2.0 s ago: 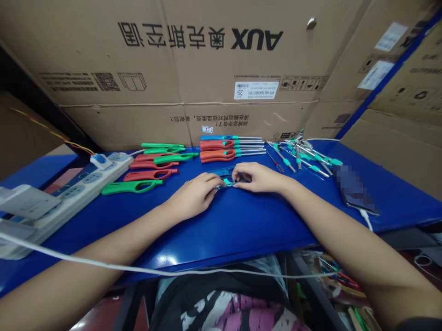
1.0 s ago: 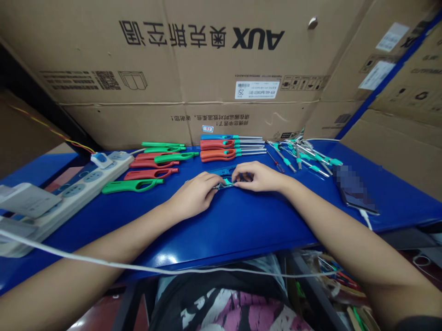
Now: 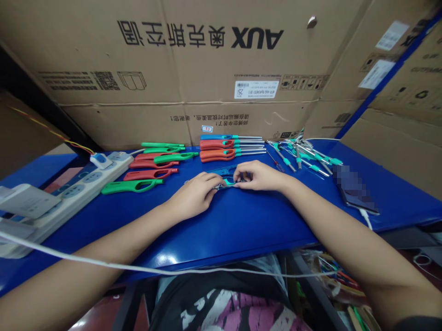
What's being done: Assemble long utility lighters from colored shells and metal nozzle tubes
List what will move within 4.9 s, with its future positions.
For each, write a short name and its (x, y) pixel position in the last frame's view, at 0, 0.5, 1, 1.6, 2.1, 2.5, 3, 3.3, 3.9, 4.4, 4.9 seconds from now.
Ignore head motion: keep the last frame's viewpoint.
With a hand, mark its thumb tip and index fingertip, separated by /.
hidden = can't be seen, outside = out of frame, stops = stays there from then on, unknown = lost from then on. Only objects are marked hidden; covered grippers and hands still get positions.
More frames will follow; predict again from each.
left hand: (215, 190)/(227, 186) (217, 189)/(228, 187) (217, 189)/(228, 187) (211, 187)/(211, 189) (212, 188)/(213, 190) (211, 188)/(211, 190) (212, 189)/(213, 188) (212, 183)/(212, 183) (217, 192)/(221, 183) (221, 188)/(221, 181) (215, 180)/(220, 169)
right hand: (237, 186)/(236, 184) (238, 184)/(236, 184) (240, 181)/(238, 180) (241, 182)/(246, 182) (235, 185)/(225, 176) (233, 197)/(218, 186) (238, 172)/(231, 170) (239, 177)/(237, 176) (241, 186)/(239, 173) (240, 174)/(234, 174) (235, 165)/(237, 167)

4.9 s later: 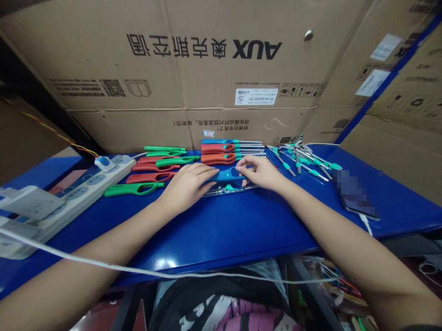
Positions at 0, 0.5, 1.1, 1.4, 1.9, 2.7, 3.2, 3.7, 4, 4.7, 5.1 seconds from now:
blue lighter body with metal nozzle: (229, 190) (228, 190) (226, 192) (226, 190) (225, 183) stops
blue shell cover half: (227, 175) (225, 187) (223, 189) (223, 188) (222, 181) (222, 177) (220, 178) (223, 180) stops
left hand: (216, 184)/(221, 173) (216, 192)/(219, 187) (212, 195)/(215, 190) (210, 195)/(214, 190) (213, 187)/(215, 181) (218, 186)/(220, 178) (217, 184)/(217, 178) (217, 188)/(217, 182) (213, 185)/(209, 183) (216, 188)/(214, 185) (217, 188)/(217, 181)
right hand: (235, 169)/(237, 171) (235, 192)/(229, 182) (233, 194)/(226, 185) (234, 193)/(229, 184) (234, 185)/(236, 183) (235, 176)/(235, 178) (232, 181)/(229, 173) (235, 180)/(237, 180) (238, 179)/(235, 168) (235, 181)/(233, 181) (234, 182)/(232, 180)

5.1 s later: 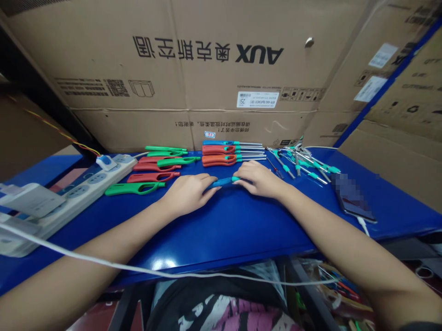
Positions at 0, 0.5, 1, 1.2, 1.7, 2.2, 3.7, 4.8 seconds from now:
blue lighter body with metal nozzle: (227, 182) (227, 187) (226, 188) (226, 189) (235, 191) (242, 191) (239, 200) (244, 196)
blue shell cover half: (223, 182) (224, 187) (223, 188) (223, 188) (230, 192) (235, 192) (236, 201) (240, 196)
small red-handled screwdriver: (275, 169) (275, 169) (275, 169) (275, 169) (276, 161) (277, 156) (208, 176) (240, 159)
left hand: (218, 188)/(217, 182) (219, 193)/(217, 191) (219, 193)/(212, 195) (220, 192)/(212, 196) (222, 198)/(222, 188) (219, 199)/(223, 190) (231, 212)/(230, 204) (234, 199)/(232, 184)
right hand: (235, 183)/(233, 181) (235, 188)/(237, 192) (233, 189)/(236, 192) (231, 189)/(234, 191) (248, 179)/(255, 177) (275, 158)/(275, 153) (214, 172)/(214, 173) (250, 137)/(248, 150)

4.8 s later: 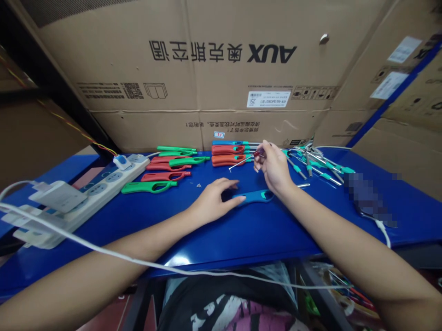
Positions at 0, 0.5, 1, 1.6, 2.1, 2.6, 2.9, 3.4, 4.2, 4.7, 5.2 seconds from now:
small red-handled screwdriver: (253, 158) (252, 160) (254, 159) (256, 165) (251, 167) (247, 173) (245, 175) (246, 174) (247, 177) (244, 175) (248, 177)
left hand: (245, 199)/(242, 184) (238, 181)/(235, 178) (236, 181)/(234, 181) (242, 193)/(240, 193) (243, 193)/(240, 192) (243, 208)/(244, 194) (242, 206)/(244, 197) stops
right hand: (263, 137)/(259, 150) (258, 137)/(256, 151) (260, 136)/(258, 151) (249, 156)/(250, 146) (244, 167)/(241, 148) (240, 173)/(235, 156) (238, 176)/(230, 161) (235, 179)/(232, 164) (239, 175)/(236, 170) (241, 171)/(232, 167) (246, 168)/(230, 169)

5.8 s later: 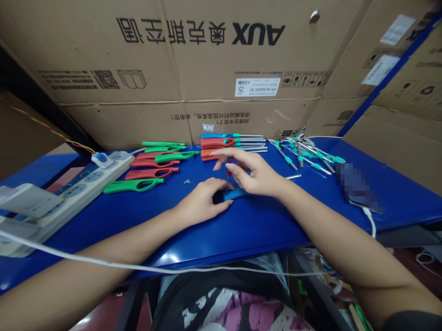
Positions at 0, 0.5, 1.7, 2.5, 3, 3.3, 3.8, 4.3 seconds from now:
blue lighter body with metal nozzle: (238, 193) (237, 194) (238, 193) (238, 193) (234, 194) (231, 193) (231, 192) (229, 189)
blue shell cover half: (235, 194) (235, 194) (235, 194) (235, 194) (232, 194) (229, 193) (229, 193) (227, 189)
small red-handled screwdriver: (229, 173) (227, 171) (226, 173) (228, 174) (225, 176) (224, 178) (223, 176) (219, 176)
right hand: (229, 167)/(213, 156) (223, 173)/(215, 164) (227, 163)/(212, 161) (224, 170)/(218, 166) (225, 171)/(214, 171) (224, 172)/(211, 172) (225, 172)/(212, 169) (221, 174)/(209, 173)

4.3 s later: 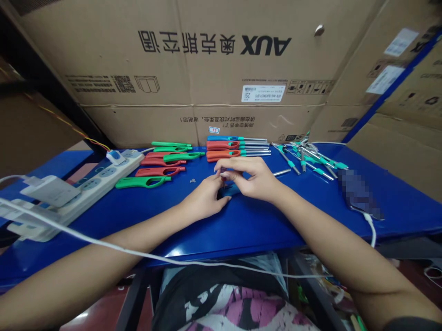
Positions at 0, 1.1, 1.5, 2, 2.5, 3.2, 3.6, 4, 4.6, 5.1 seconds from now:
blue lighter body with metal nozzle: (232, 189) (241, 186) (239, 174) (229, 143) (229, 149) stops
blue shell cover half: (231, 189) (234, 187) (233, 173) (223, 142) (223, 148) stops
small red-handled screwdriver: (224, 176) (284, 135) (299, 142) (285, 145) (281, 148) stops
green lighter shell: (182, 157) (182, 157) (182, 157) (182, 157) (182, 157) (182, 157) (182, 157) (178, 155) (168, 131) (233, 180)
left hand: (229, 197)/(230, 191) (221, 195)/(225, 183) (217, 177)/(221, 172) (213, 151)/(215, 147) (214, 152)/(215, 147) (217, 152)/(212, 146) (175, 143)/(172, 141) (178, 159)/(174, 153) (164, 139)/(162, 135) (228, 185)/(228, 179)
right hand: (226, 174)/(215, 173) (265, 129)/(262, 123) (291, 143)/(286, 139) (281, 155)/(275, 154) (276, 161)/(273, 158) (275, 158)/(273, 155) (263, 156)/(257, 156) (262, 161)/(254, 157) (261, 162)/(253, 159) (243, 184)/(246, 180)

